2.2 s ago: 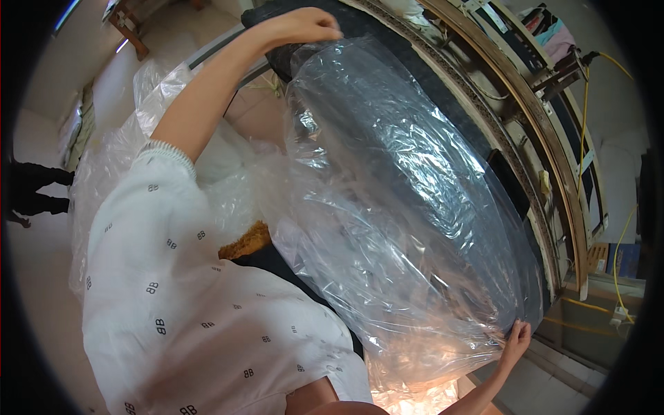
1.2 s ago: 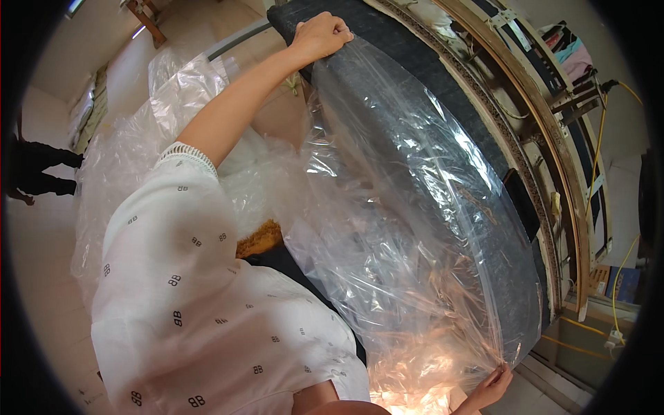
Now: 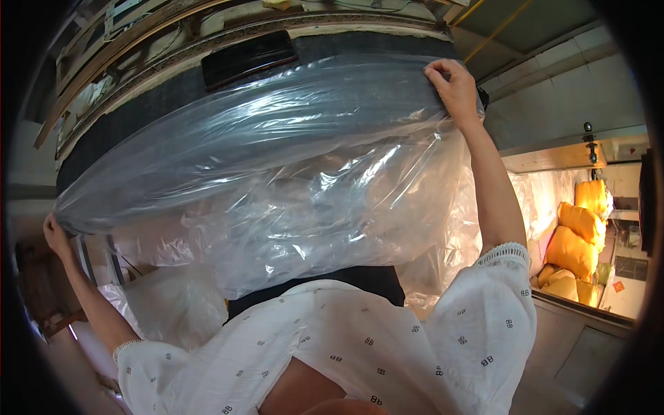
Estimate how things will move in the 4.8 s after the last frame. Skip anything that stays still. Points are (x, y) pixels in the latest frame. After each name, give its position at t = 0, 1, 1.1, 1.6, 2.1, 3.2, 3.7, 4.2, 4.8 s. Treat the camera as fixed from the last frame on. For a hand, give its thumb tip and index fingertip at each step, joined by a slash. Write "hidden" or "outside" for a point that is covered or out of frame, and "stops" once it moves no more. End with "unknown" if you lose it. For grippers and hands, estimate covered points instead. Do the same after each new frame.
large clear plastic sheet: (301, 176) (258, 175) (252, 164) (257, 148) (254, 143) (294, 172) (351, 213) (360, 258) (369, 171)
left hand: (51, 214)/(48, 215) (53, 262)/(54, 254) (43, 237)/(45, 229) (61, 151)/(60, 154) (64, 142)/(65, 147) (236, 71)/(228, 26) (107, 220)/(104, 209) (24, 240)/(20, 231) (74, 183)/(74, 183)
right hand: (432, 73)/(434, 71) outside outside (418, 19)/(420, 23) (424, 19)/(439, 27) (431, 90)/(440, 103) (443, 141)/(440, 136) (471, 256)/(471, 252) (504, 73)/(519, 47)

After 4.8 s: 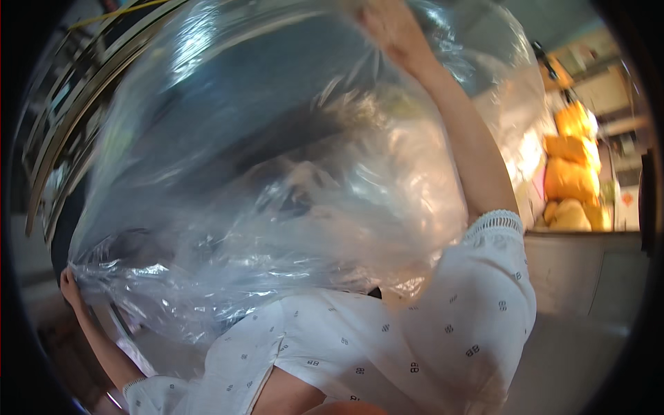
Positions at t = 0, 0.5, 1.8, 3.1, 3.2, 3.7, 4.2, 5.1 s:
large clear plastic sheet: (290, 171) (230, 206) (212, 231) (216, 248) (215, 245) (215, 244) (214, 237) (196, 187)
left hand: (67, 269)/(68, 270) (63, 272)/(65, 274) (60, 230)/(62, 234) (57, 232)/(56, 235) (58, 232)/(56, 236) (57, 236)/(56, 239) (53, 238)/(53, 238) (57, 222)/(57, 223)
right hand: (366, 13)/outside (339, 21)/outside (225, 264)/(232, 263) (319, 185)/(320, 188) (321, 178)/(322, 181) (303, 159)/(300, 152) (313, 141)/(312, 138) (293, 13)/(296, 13)

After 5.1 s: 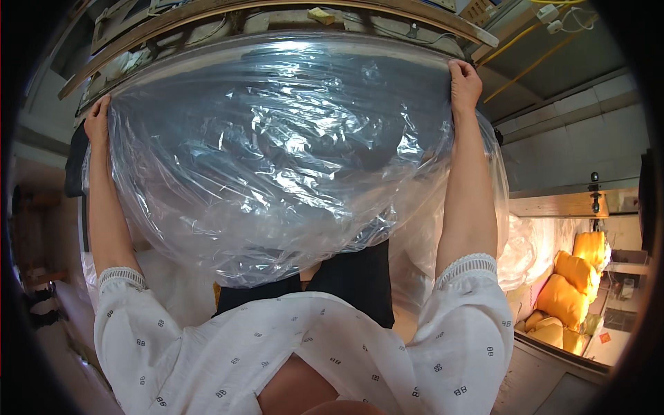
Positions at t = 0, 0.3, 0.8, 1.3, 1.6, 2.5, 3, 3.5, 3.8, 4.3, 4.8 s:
large clear plastic sheet: (290, 156) (290, 146) (294, 145) (283, 150) (277, 168) (325, 272) (355, 242) (359, 180) (344, 177) (345, 199) (342, 185)
left hand: (107, 96)/(105, 96) (109, 80)/(107, 81) (97, 93)/(95, 97) (71, 108)/(73, 108) (105, 95)/(101, 81) unknown
right hand: (452, 62)/(453, 63) (447, 52)/(450, 56) (461, 54)/(468, 63) (448, 83)/(453, 88) (433, 112)/(437, 124) (446, 217)/(445, 205) (558, 223)/(564, 217) (475, 130)/(481, 123) (476, 118)/(481, 121) (467, 145)/(468, 128) (455, 110)/(464, 98)

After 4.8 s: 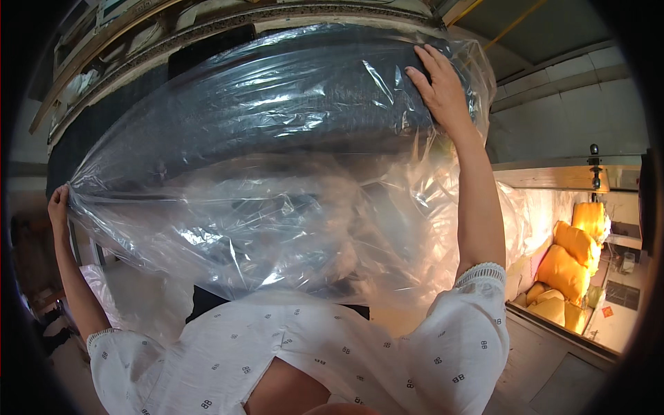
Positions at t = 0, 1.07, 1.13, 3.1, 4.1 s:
large clear plastic sheet: (296, 171) (182, 174) (158, 197) (218, 173) (257, 123)
left hand: (64, 188)/(67, 189) (77, 130)/(78, 134) (75, 131)/(75, 134) (76, 133)/(73, 132) (51, 181)/(51, 180)
right hand: (412, 71)/(422, 56) (115, 190)/(116, 176) (114, 190)/(116, 179) (392, 147)/(398, 141) (482, 80)/(479, 82)

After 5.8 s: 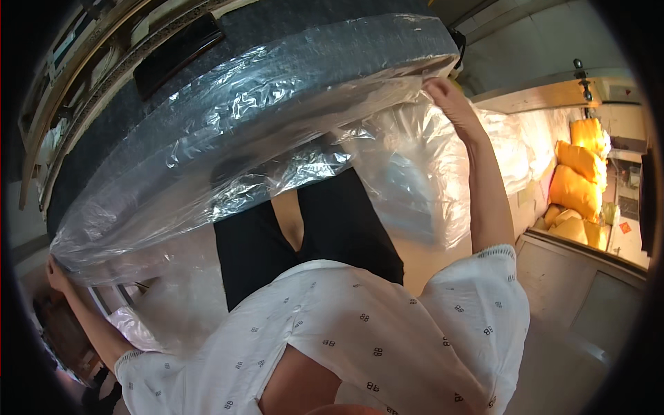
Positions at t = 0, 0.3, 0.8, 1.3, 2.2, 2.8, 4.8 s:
large clear plastic sheet: (254, 140) (248, 143) (257, 129) (243, 140) (177, 130) (170, 133) (169, 123)
left hand: (50, 255)/(50, 258) (50, 237)/(49, 240) (50, 242)/(49, 243) (52, 310)/(49, 307) (39, 262)/(39, 259) (39, 211)/(39, 214) (30, 235)/(29, 231)
right hand: (428, 86)/(426, 85) (415, 94)/(414, 91) (440, 46)/(440, 47) (411, 19)/(416, 22) outside outside outside

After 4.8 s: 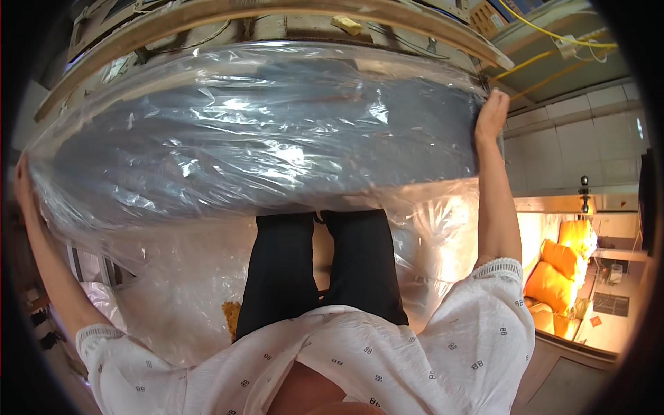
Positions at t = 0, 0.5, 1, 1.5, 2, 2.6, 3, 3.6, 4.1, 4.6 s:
large clear plastic sheet: (265, 140) (267, 188) (361, 224) (410, 216) (408, 202) (368, 205) (355, 189) (296, 201) (266, 184) (228, 198)
right hand: (497, 91)/(492, 94) (424, 133)/(422, 135) (442, 185)/(438, 156) (453, 214)/(445, 180) (432, 224)/(433, 212) (543, 128)/(551, 120) (490, 121)/(505, 111) (488, 108)/(481, 108) (312, 268)/(297, 258) (184, 250)/(165, 231)

